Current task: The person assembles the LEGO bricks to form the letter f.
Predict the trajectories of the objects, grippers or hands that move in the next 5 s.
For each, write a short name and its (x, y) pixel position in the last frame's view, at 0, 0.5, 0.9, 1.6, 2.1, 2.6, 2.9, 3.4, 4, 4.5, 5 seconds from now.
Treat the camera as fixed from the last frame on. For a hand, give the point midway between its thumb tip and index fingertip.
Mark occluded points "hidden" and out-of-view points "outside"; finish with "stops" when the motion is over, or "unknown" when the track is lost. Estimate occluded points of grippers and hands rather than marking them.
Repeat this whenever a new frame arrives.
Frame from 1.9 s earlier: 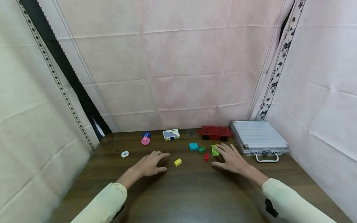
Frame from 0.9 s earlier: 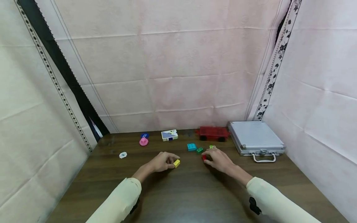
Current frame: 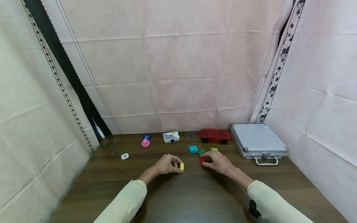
small red LEGO brick: (202, 160) (189, 161) (183, 163) stops
right hand: (200, 160) (187, 161) (180, 164) (179, 165) (180, 165) (182, 163) (191, 157) (207, 150) (213, 153) stops

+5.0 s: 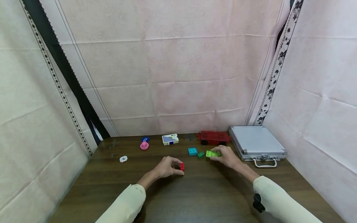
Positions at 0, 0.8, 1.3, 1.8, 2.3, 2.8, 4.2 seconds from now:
long lime green LEGO brick: (213, 154) (193, 159) (185, 164) stops
right hand: (210, 155) (190, 160) (182, 165) (180, 166) (180, 167) (183, 160) (199, 155)

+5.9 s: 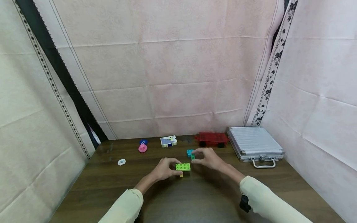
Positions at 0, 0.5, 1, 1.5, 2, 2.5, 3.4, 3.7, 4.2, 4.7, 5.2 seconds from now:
small dark green LEGO brick: (193, 157) (183, 162) (181, 164) (181, 164) (181, 164) (181, 164) (181, 165) stops
square turquoise LEGO brick: (190, 152) (190, 152) (190, 152) (190, 152) (190, 152) (190, 152) (191, 153) (191, 153) (189, 150) (186, 152) (184, 161)
right hand: (190, 158) (181, 163) (178, 164) (178, 165) (178, 166) (184, 154) (189, 152) (189, 152) (187, 150) (183, 153) (182, 161)

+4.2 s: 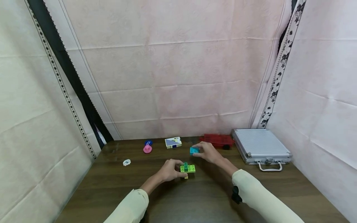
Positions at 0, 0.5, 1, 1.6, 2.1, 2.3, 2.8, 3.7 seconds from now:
square turquoise LEGO brick: (194, 151) (190, 153) (189, 162) (189, 163) (189, 163) (189, 163) (189, 164) (189, 160)
right hand: (192, 151) (187, 154) (186, 162) (186, 163) (186, 164) (186, 164) (186, 164) (187, 158)

